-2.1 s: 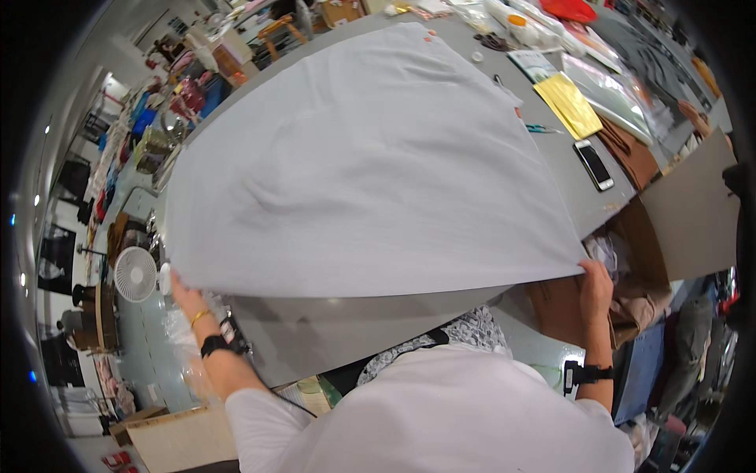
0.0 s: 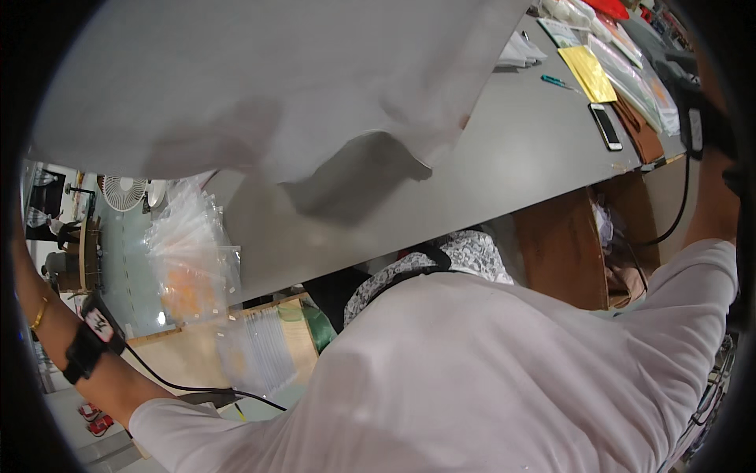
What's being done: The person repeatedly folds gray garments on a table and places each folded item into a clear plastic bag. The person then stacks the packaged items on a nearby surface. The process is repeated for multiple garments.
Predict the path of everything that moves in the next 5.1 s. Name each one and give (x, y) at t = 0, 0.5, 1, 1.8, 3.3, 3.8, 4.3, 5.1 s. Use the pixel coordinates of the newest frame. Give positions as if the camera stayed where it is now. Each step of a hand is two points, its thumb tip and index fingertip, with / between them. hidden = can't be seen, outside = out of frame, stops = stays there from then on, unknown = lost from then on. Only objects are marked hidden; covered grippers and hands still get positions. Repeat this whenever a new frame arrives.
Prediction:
gray garment: hidden hidden (227, 31) (349, 158) (380, 160) (337, 185) (347, 181) (347, 181)
clear plastic zip bag: hidden hidden hidden hidden hidden hidden (191, 291) (302, 250)

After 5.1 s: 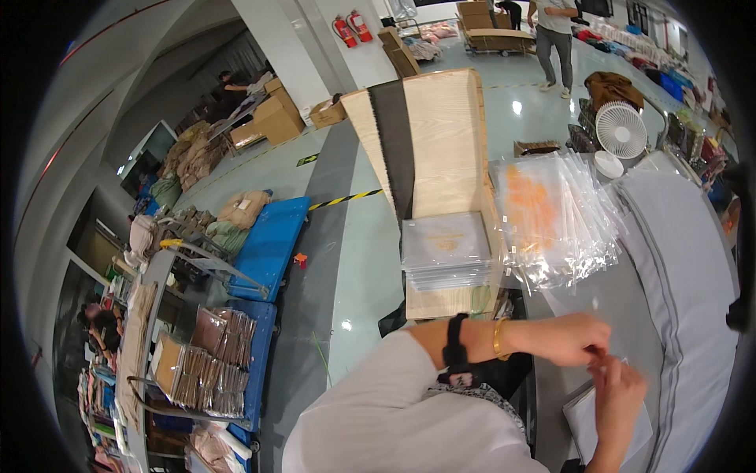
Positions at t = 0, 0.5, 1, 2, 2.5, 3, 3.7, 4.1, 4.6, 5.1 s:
gray garment: (602, 426) (602, 426) (607, 421) (596, 411) outside (599, 399) (612, 369) (616, 368) (616, 366) (616, 359)
clear plastic zip bag: (573, 384) (532, 414) (580, 235) (616, 316) (602, 379) (613, 382) (610, 369) (611, 369) (613, 364) (612, 359)
left hand: (590, 367)/(588, 363) (527, 352)/(530, 347) (597, 294)/(593, 288) (595, 371)/(619, 342) (564, 406)/(581, 406) (583, 402)/(607, 412) (539, 437)/(573, 410) (534, 435)/(560, 419) (582, 367)/(610, 363) (574, 384)/(603, 382)
right hand: (594, 373)/(604, 366) (570, 463)/(569, 456) (578, 459)/(598, 442) (579, 381)/(612, 377) (590, 467)/(605, 464) (583, 388)/(612, 373) (582, 389)/(606, 368) (558, 396)/(575, 370) (548, 390)/(572, 364) (570, 404)/(603, 379)

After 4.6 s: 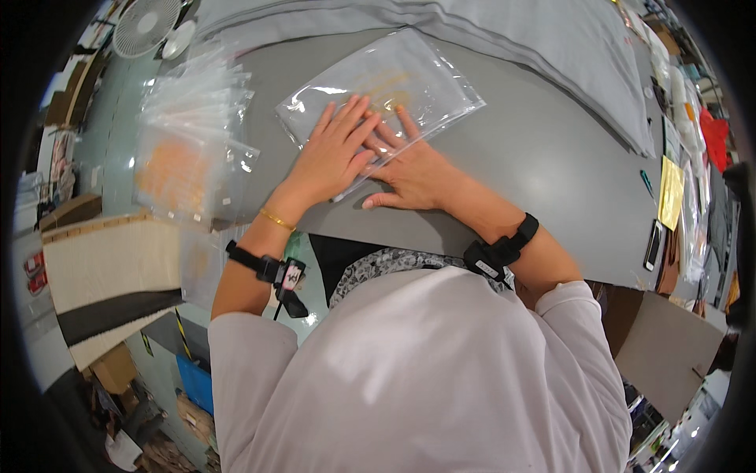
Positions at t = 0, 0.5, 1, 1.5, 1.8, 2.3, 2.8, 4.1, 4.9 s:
gray garment: (380, 109) (369, 108) (367, 110) (362, 104) (362, 105) (357, 149) (175, 291) hidden hidden
clear plastic zip bag: (380, 109) (372, 108) (367, 110) (362, 104) (362, 105) (357, 149) (175, 291) hidden hidden
gray garment: hidden hidden hidden hidden hidden hidden hidden outside (532, 55)
left hand: (364, 153)/(375, 113) (382, 169)/(398, 128) (371, 178)/(389, 156) (342, 206)/(348, 195) (348, 208)/(346, 198) (355, 202)/(355, 156) (181, 313)/(181, 295) (330, 24)/(356, 47) (290, 46)/(317, 41)
right hand: (373, 210)/(352, 167) (408, 180)/(395, 125) (430, 136)/(433, 99) (374, 209)/(365, 192) (397, 170)/(391, 162) (424, 154)/(409, 150) (450, 117)/(450, 126) (598, 67)/(593, 66) (616, 274)/(622, 264)

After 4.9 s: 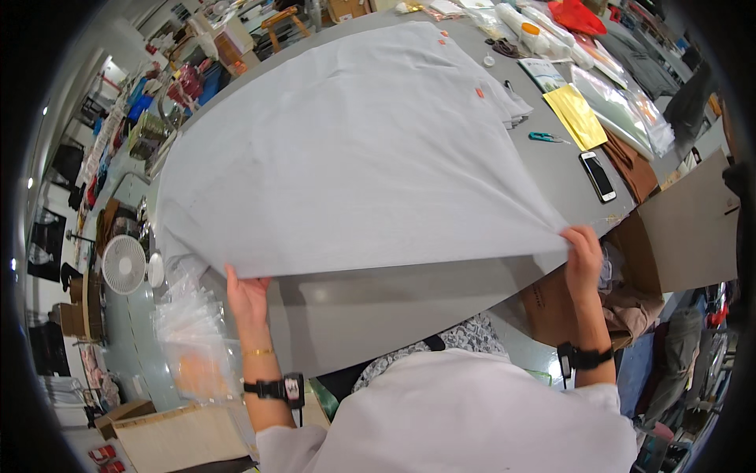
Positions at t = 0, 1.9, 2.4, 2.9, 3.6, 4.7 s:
gray garment: (348, 166) hidden hidden (223, 276) (348, 271) (343, 258)

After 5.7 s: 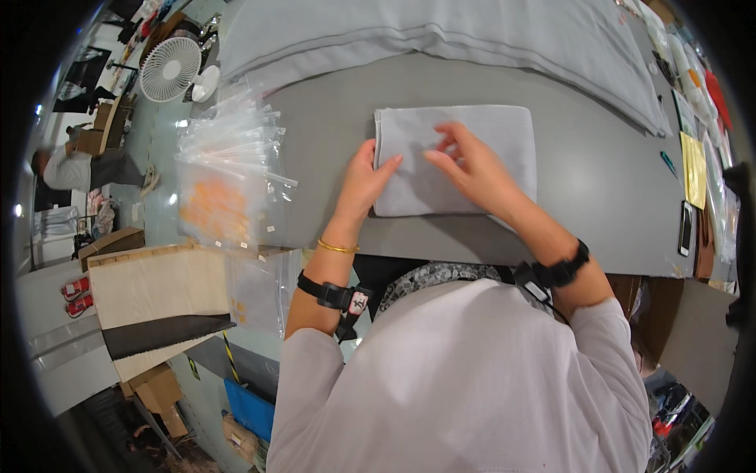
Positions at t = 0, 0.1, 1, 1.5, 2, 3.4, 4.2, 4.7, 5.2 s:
gray garment: (455, 160) (453, 159) (483, 152) (434, 184) stops
clear plastic zip bag: hidden hidden hidden hidden hidden hidden (227, 192) (337, 268) (363, 313)
left hand: (397, 154)/(392, 145) (395, 154)/(385, 141) (462, 177)/(438, 142) (406, 208)/(382, 179) (407, 201)/(388, 174) (398, 219)/(386, 194) (218, 159)/(211, 155) (311, 251)/(308, 246) (330, 309)/(327, 304)
right hand: (438, 160)/(444, 133) (471, 165)/(473, 139) (563, 178)/(557, 156) (458, 357)/(372, 327) (337, 375)/(294, 345) (431, 181)/(418, 141) (446, 197)/(420, 167) (337, 225)/(315, 217) (384, 254)/(354, 251)

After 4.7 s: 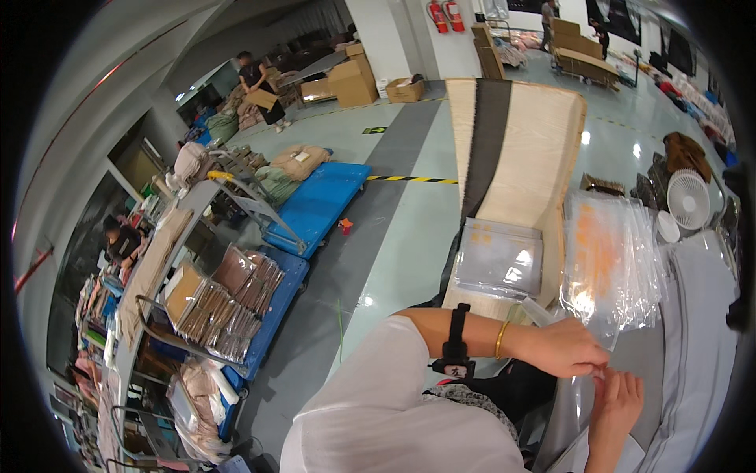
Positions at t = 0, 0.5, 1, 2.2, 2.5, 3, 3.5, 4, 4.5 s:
gray garment: (602, 455) (602, 455) (602, 455) outside outside (614, 428) (620, 413) (615, 421) (618, 421)
clear plastic zip bag: (565, 384) (515, 395) (519, 417) (618, 396) (604, 419) (620, 422) (617, 413) stops
left hand: (588, 371)/(588, 365) (541, 379)/(541, 374) (508, 385)/(517, 380) (576, 427)/(594, 422) (574, 437)/(593, 443) (559, 443)/(580, 451) (540, 466)/(576, 450) (590, 418)/(601, 418) (587, 421)/(604, 428)
right hand: (594, 387)/(608, 376) (558, 415)/(568, 395) (560, 457)/(561, 448) (564, 463)/(582, 460) (565, 462)/(582, 460) (574, 444)/(606, 424) (586, 426)/(605, 403) (560, 433)/(591, 416) (544, 441)/(571, 422)

